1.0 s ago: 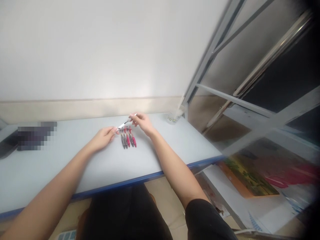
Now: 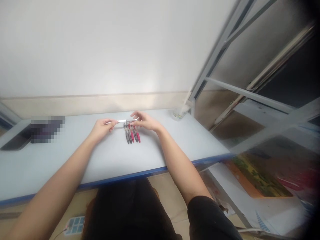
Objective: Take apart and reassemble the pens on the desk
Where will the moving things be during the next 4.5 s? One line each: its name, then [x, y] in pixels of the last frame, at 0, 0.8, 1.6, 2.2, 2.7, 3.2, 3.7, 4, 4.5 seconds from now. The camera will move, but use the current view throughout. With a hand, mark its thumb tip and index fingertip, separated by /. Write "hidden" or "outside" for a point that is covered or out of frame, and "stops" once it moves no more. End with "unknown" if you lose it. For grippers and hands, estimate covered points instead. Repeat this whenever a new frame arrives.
white pen: [119, 121] [117, 122] [116, 119] [118, 128] [121, 132] [122, 133] [120, 133] [124, 135] [124, 134]
left hand: [119, 122]/[117, 124] [117, 119]/[114, 124] [117, 117]/[111, 113] [122, 122]/[117, 117] [126, 126]/[121, 121] [127, 126]/[122, 121] [123, 124]/[120, 121] [128, 127]/[124, 125] [125, 125]/[124, 123]
right hand: [129, 123]/[131, 122] [129, 119]/[134, 128] [118, 128]/[125, 135] [132, 121]/[137, 127] [135, 130]/[141, 134] [134, 135]/[139, 138] [133, 130]/[138, 135] [137, 130]/[140, 134] [135, 133]/[140, 136]

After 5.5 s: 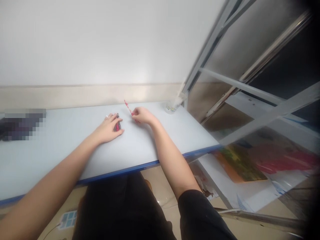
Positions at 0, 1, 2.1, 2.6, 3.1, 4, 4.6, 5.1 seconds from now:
clear pen with red grip: [130, 111] [128, 117] [126, 114] [121, 115] [122, 118] [122, 118] [124, 117] [126, 119]
left hand: [124, 130]/[122, 121] [128, 128]/[124, 118] [128, 132]/[125, 124] [119, 118]/[116, 112] [121, 121]/[121, 122] [118, 119]/[117, 127] [120, 118]/[122, 123] [124, 120]/[125, 124]
right hand: [134, 119]/[133, 118] [131, 108]/[137, 121] [135, 106]/[139, 118] [132, 107]/[138, 119] [127, 110]/[139, 121] [126, 118]/[129, 120] [130, 118]/[130, 116] [134, 117]/[135, 116]

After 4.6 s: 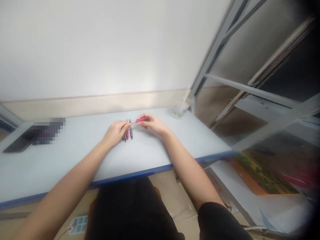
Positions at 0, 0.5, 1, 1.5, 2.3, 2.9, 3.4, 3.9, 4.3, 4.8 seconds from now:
right hand: [138, 124]/[138, 122] [142, 123]/[143, 122] [141, 123]/[140, 120] [137, 118]/[139, 117] [145, 110]/[144, 109] [149, 107]/[149, 108] [148, 108]/[148, 108] [147, 109]/[147, 110] [146, 109]/[146, 110] [139, 117]/[139, 115]

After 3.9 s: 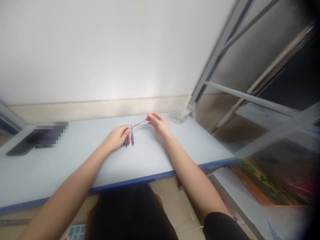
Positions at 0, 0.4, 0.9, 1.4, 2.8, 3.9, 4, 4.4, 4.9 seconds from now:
clear pen with red grip: [137, 125] [137, 125] [135, 128] [134, 129] [133, 134] [134, 134] [134, 134] [133, 129] [137, 135]
right hand: [149, 114]/[149, 115] [148, 115]/[148, 115] [141, 122]/[141, 120] [138, 125]/[142, 129] [136, 135]/[140, 143] [136, 133]/[141, 137] [136, 133]/[142, 137] [137, 128]/[144, 135] [134, 129]/[134, 130]

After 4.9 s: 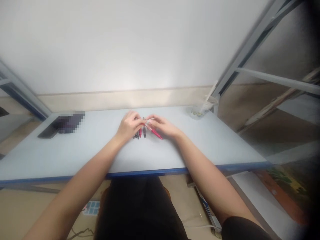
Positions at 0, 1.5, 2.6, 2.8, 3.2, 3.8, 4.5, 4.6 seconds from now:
clear pen with red grip: [150, 128] [154, 126] [154, 126] [154, 126] [154, 127] [155, 125] stops
clear pen with gray grip: [145, 130] [146, 124] [145, 118] [144, 116] [148, 119] [137, 110] [143, 122] [144, 123]
left hand: [143, 122]/[144, 124] [144, 130]/[142, 130] [144, 124]/[142, 127] [143, 120]/[142, 124] [144, 123]/[144, 126] [139, 114]/[137, 117] [149, 126]/[135, 109] [150, 127]/[136, 109]
right hand: [147, 122]/[147, 123] [149, 118]/[152, 114] [149, 117]/[154, 114] [150, 117]/[154, 114] [151, 118]/[155, 115] [152, 117]/[155, 114] [155, 115]/[156, 112] [155, 116]/[155, 113]

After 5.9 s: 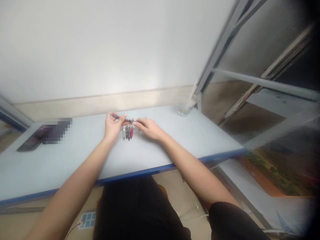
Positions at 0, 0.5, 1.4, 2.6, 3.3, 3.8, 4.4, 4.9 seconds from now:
clear pen with gray grip: [126, 120] [134, 121] [137, 125] [134, 125] [135, 122] [139, 120] [136, 124] [136, 125]
left hand: [128, 113]/[117, 114] [132, 121]/[133, 124] [138, 126]/[136, 131] [135, 126]/[132, 131] [134, 123]/[134, 131] [136, 125]/[133, 131] [136, 127]/[134, 130] [136, 126]/[135, 133]
right hand: [134, 121]/[139, 127] [140, 115]/[150, 128] [140, 114]/[152, 125] [135, 123]/[142, 127] [143, 118]/[146, 113] [150, 108]/[151, 105] [141, 116]/[148, 123] [137, 124]/[142, 126]

